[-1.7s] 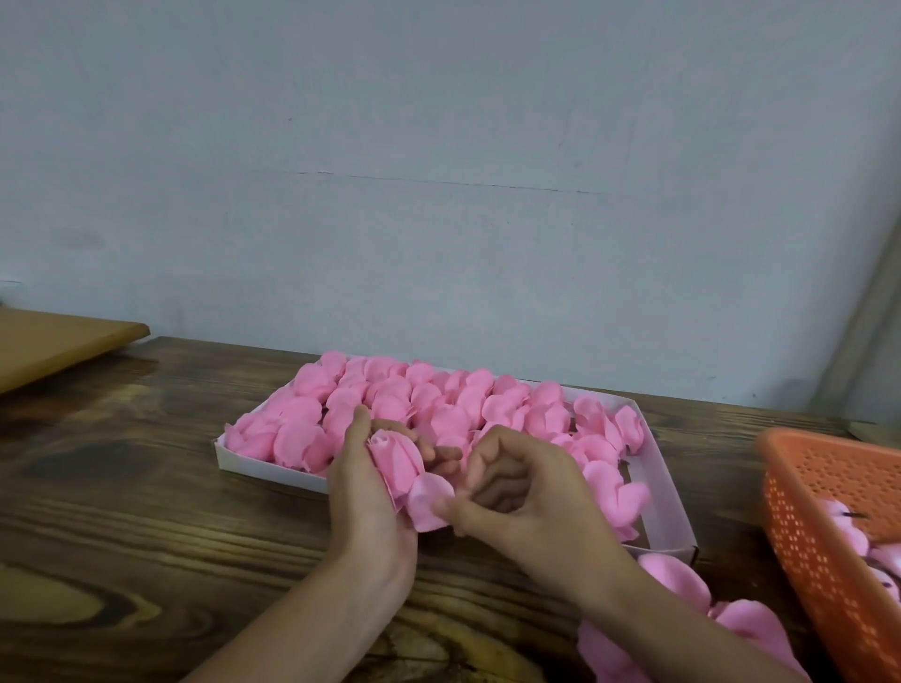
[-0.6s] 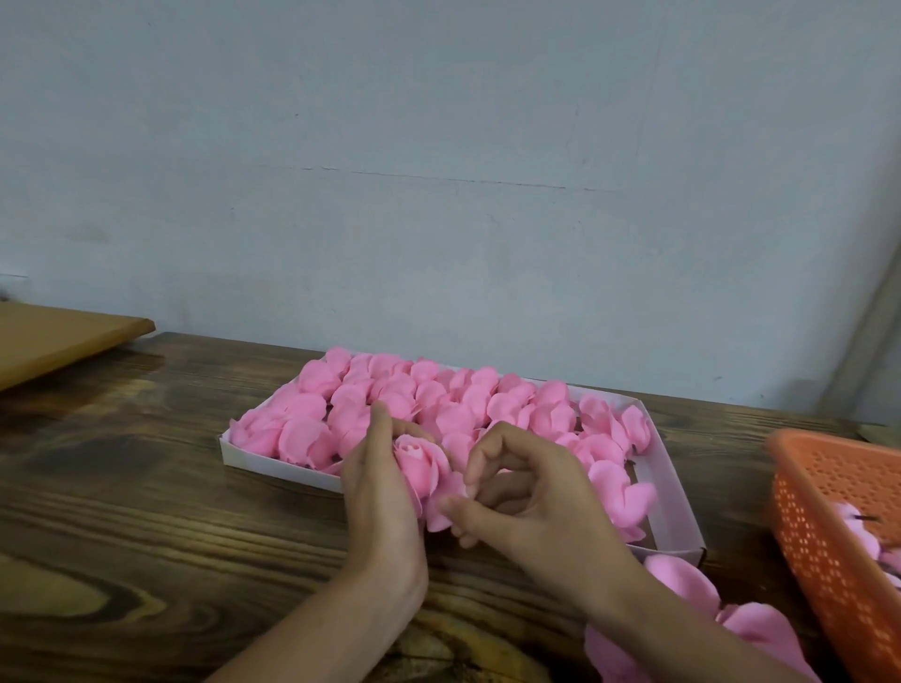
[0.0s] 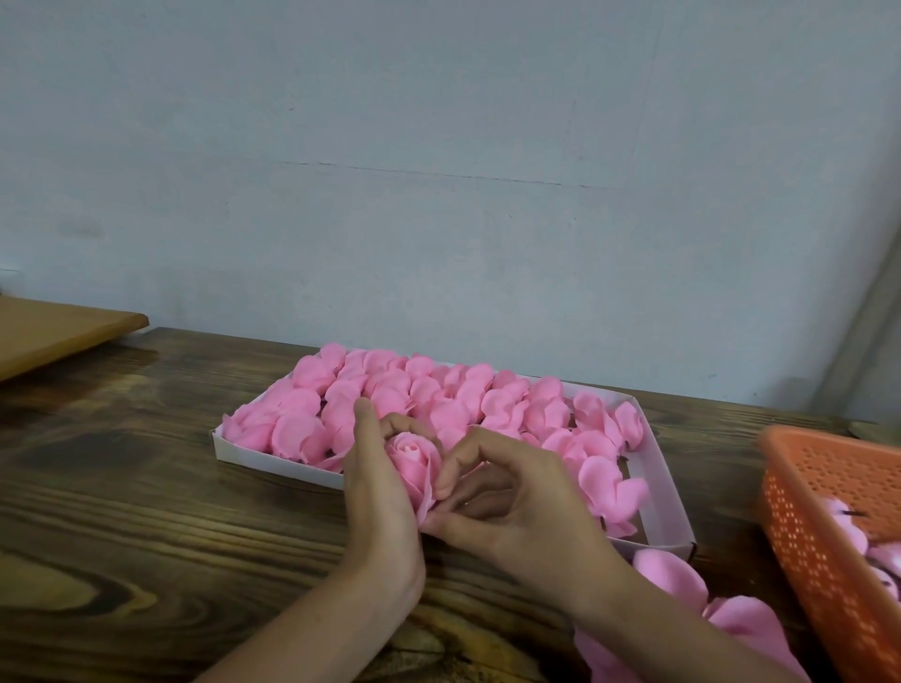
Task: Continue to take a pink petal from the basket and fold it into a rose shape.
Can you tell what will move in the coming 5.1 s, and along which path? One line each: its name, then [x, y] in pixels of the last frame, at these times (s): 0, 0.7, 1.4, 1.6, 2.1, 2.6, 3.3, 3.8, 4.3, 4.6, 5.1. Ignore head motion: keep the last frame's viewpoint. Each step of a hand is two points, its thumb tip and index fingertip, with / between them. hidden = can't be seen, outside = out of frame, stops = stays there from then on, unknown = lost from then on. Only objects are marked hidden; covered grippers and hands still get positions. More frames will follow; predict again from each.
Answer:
pink folded rose: [415, 472] [443, 444] [439, 462] [424, 445] [441, 434] [441, 433] [441, 445] [417, 444] [430, 457] [401, 447] [432, 446]
left hand: [366, 393]/[431, 449] [482, 492]/[480, 427] [498, 481]/[467, 441] [488, 458]/[454, 434] [501, 425]/[484, 400] [466, 418]/[481, 405] [461, 405]/[489, 414] [491, 441]/[457, 448] [499, 470]/[469, 451] [467, 417]/[426, 441] [515, 441]/[513, 445]
right hand: [422, 520]/[444, 493] [451, 475]/[464, 453] [450, 472]/[438, 442] [466, 447]/[464, 409] [455, 475]/[470, 435] [474, 443]/[477, 428] [471, 461]/[473, 457] [483, 455]/[460, 434] [446, 485]/[422, 444] [440, 489]/[454, 444] [441, 476]/[430, 477]

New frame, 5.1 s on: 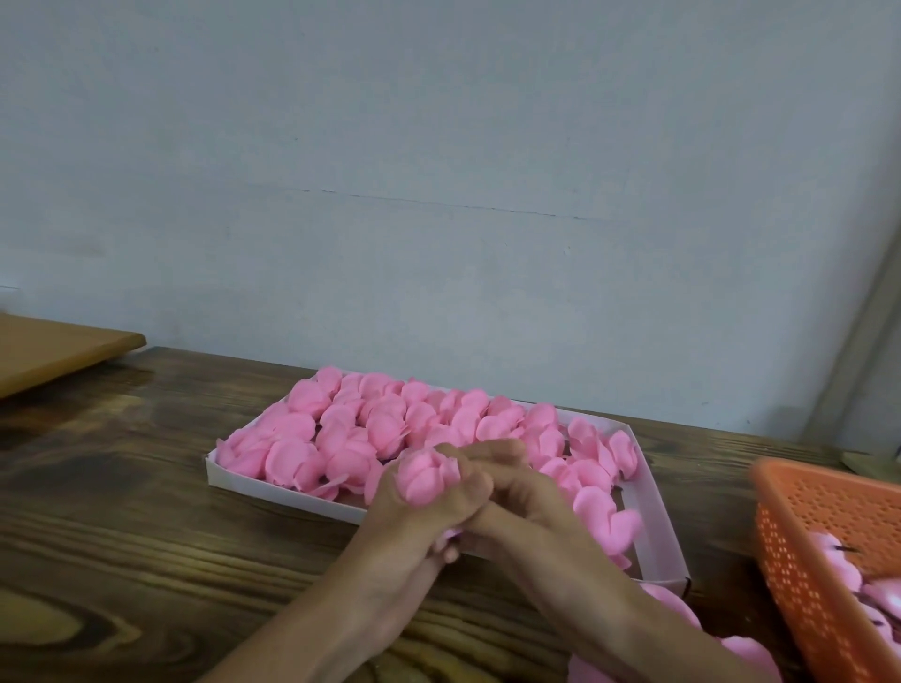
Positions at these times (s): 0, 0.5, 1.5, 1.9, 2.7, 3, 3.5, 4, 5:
pink folded rose: [427, 479] [426, 490] [407, 469] [409, 474] [409, 478] [422, 472] [408, 473] [409, 477] [393, 472]
left hand: [509, 476]/[507, 478] [512, 514]/[465, 516] [488, 457]/[468, 469] [484, 477]/[445, 467] [481, 450]/[433, 475] [495, 465]/[499, 462] [479, 450]/[479, 468] [473, 443]/[482, 461] [473, 448]/[463, 457]
right hand: [435, 509]/[424, 510] [448, 492]/[431, 507] [459, 489]/[439, 473] [445, 499]/[455, 469] [432, 523]/[458, 459] [440, 497]/[420, 472] [433, 499]/[403, 464] [427, 510]/[408, 468] [478, 474]/[472, 471]

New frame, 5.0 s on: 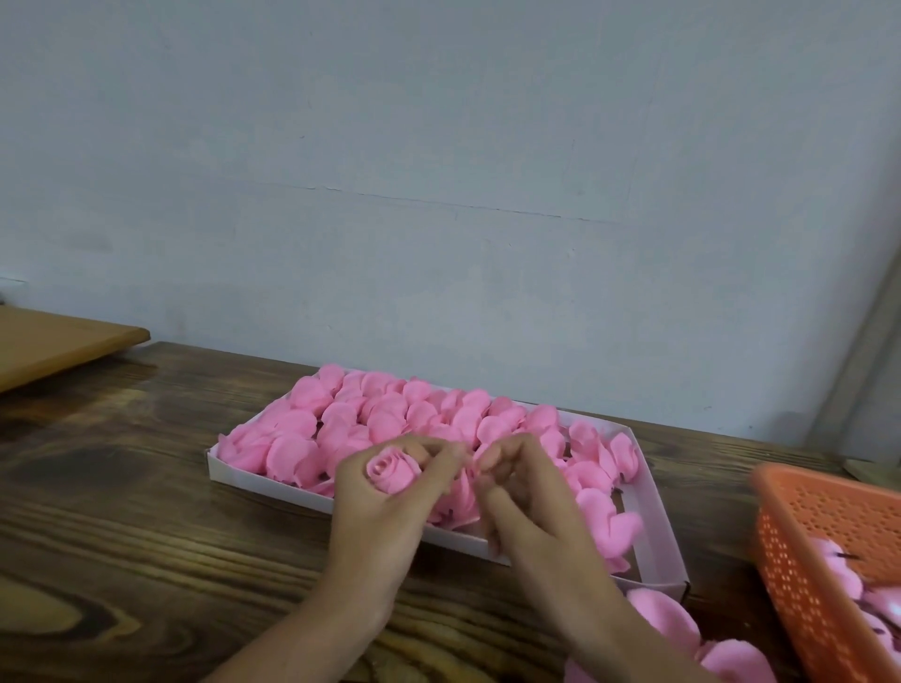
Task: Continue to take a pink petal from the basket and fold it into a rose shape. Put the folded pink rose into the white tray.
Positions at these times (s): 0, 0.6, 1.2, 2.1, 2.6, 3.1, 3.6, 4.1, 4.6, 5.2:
pink folded rose: [393, 470] [412, 485] hidden hidden hidden hidden hidden hidden hidden hidden
pink lobed petal piece: hidden hidden hidden hidden [680, 624] hidden hidden hidden hidden [423, 462]
left hand: [473, 448]/[462, 456] [444, 497]/[436, 510] [462, 474]/[465, 458] [543, 467]/[551, 420] [741, 597]/[730, 559] unknown
right hand: [477, 474]/[471, 470] [431, 520]/[407, 472] [603, 343]/[577, 342] [659, 245]/[645, 231] [666, 317]/[652, 305] unknown

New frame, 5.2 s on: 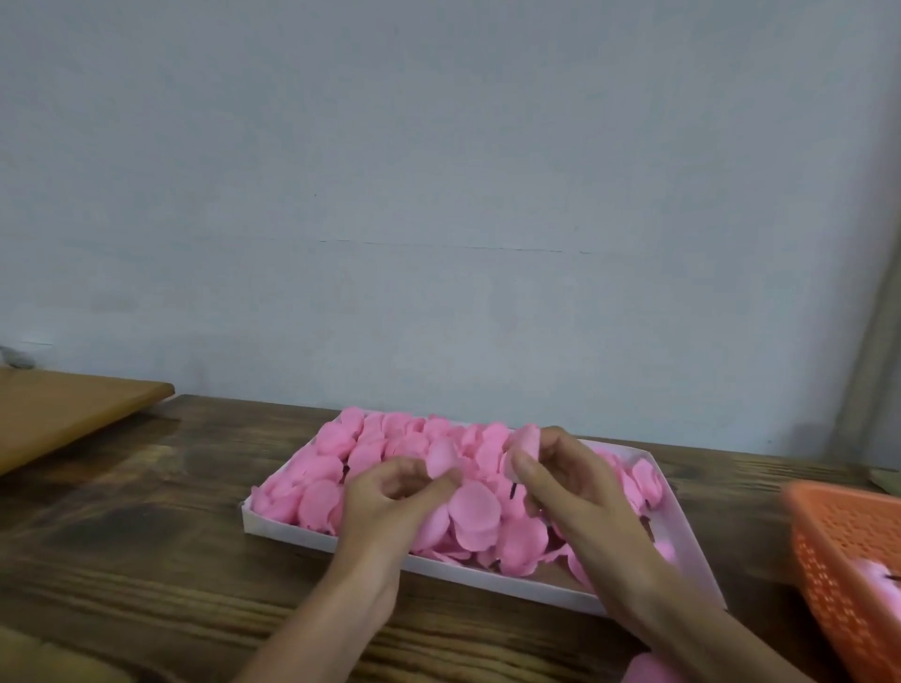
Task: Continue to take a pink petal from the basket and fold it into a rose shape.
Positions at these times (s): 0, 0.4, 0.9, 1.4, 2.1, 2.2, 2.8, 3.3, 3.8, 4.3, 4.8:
pink lobed petal piece: [453, 503] [452, 513] [459, 521] [489, 534] [496, 544] [494, 541] [483, 522] [500, 514] [484, 504] [484, 521] [473, 512]
pink rosebud core: [522, 452] [511, 478] [499, 498] [508, 508] [529, 500] [525, 499] [511, 486] [519, 479] [512, 483] stops
left hand: [462, 475]/[446, 477] [455, 477]/[441, 483] [465, 481]/[458, 483] [492, 499]/[494, 477] [518, 540]/[512, 486] [515, 532]/[508, 489] [504, 515]/[479, 464] [484, 505]/[461, 460] [457, 468]/[469, 476] [469, 496]/[469, 467] [457, 487]/[455, 464]
right hand: [515, 454]/[511, 468] [497, 493]/[496, 468] [487, 513]/[484, 488] [483, 534]/[514, 492] [498, 509]/[531, 493] [497, 508]/[522, 487] [501, 498]/[497, 472] [508, 499]/[508, 465] [505, 507]/[504, 462] [501, 514]/[495, 470] [504, 507]/[500, 469]

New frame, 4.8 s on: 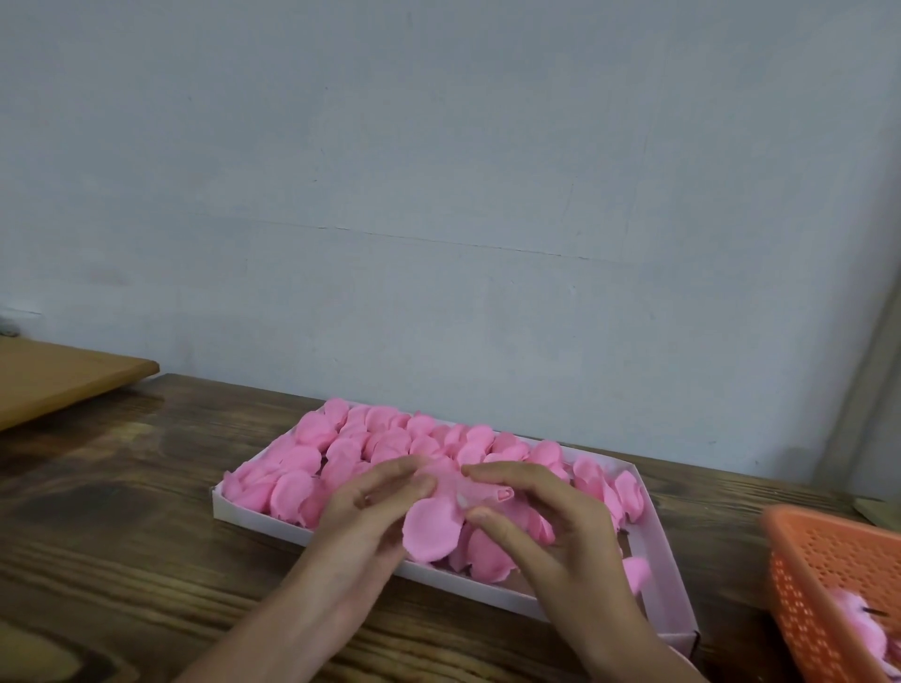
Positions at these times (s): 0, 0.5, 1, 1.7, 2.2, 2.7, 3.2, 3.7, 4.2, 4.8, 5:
pink lobed petal piece: [445, 514] [445, 540] [467, 546] [462, 526] [460, 513] [460, 531] [474, 525] [463, 508] [461, 515] [451, 566] [450, 573]
pink rosebud core: [484, 494] [472, 520] [491, 511] [485, 496] [490, 490] [476, 500] [496, 491] [493, 492] [488, 505] [459, 536] [450, 538]
left hand: [431, 487]/[432, 464] [454, 500]/[452, 483] [472, 504]/[486, 483] [467, 499]/[472, 465] [443, 492]/[439, 467] [455, 500]/[441, 457] [426, 453]/[444, 435] [444, 483]/[453, 492] [439, 478]/[443, 487] [444, 473]/[462, 506] [432, 471]/[472, 508]
right hand: [476, 511]/[475, 472] [457, 531]/[463, 497] [463, 524]/[475, 481] [464, 521]/[477, 480] [472, 507]/[489, 476] [458, 529]/[470, 500] [472, 515]/[501, 493] [466, 515]/[479, 477] [459, 528]/[471, 483] [431, 562]/[447, 520] [437, 566]/[458, 527]

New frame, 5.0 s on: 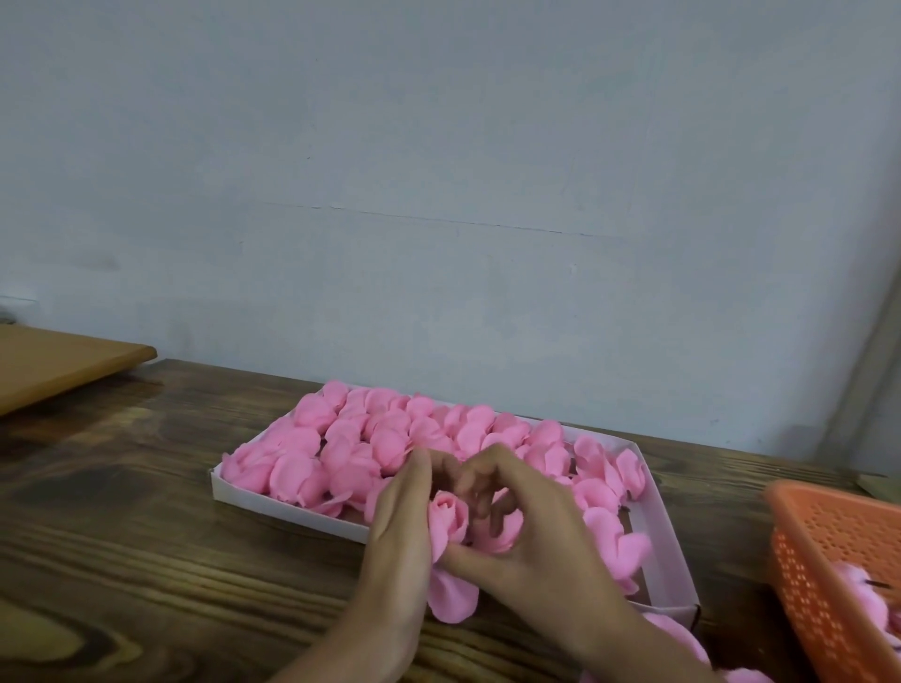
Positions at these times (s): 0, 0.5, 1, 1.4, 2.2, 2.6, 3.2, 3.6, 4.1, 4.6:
pink lobed petal piece: [449, 549] [394, 523] [400, 530] [396, 518] [420, 551] [425, 545] [427, 555] [429, 547] [440, 559] [434, 560]
pink rosebud core: [449, 515] [382, 492] [395, 503] [402, 495] [427, 526] [427, 523] [433, 531] [434, 523] hidden hidden
left hand: [430, 449]/[471, 485] [368, 430]/[400, 481] [372, 439]/[419, 490] [366, 430]/[420, 483] [399, 440]/[442, 520] [402, 434]/[470, 502] [419, 438]/[476, 506] [395, 432]/[462, 508] [441, 449]/[482, 539] [415, 457]/[461, 534]
right hand: [436, 543]/[457, 504] [400, 575]/[451, 556] [399, 585]/[406, 546] [408, 572]/[394, 525] [412, 580]/[394, 531] [413, 581]/[451, 548] [406, 589]/[447, 556] [420, 563]/[439, 554] [435, 556]/[454, 543] [418, 576]/[438, 551]

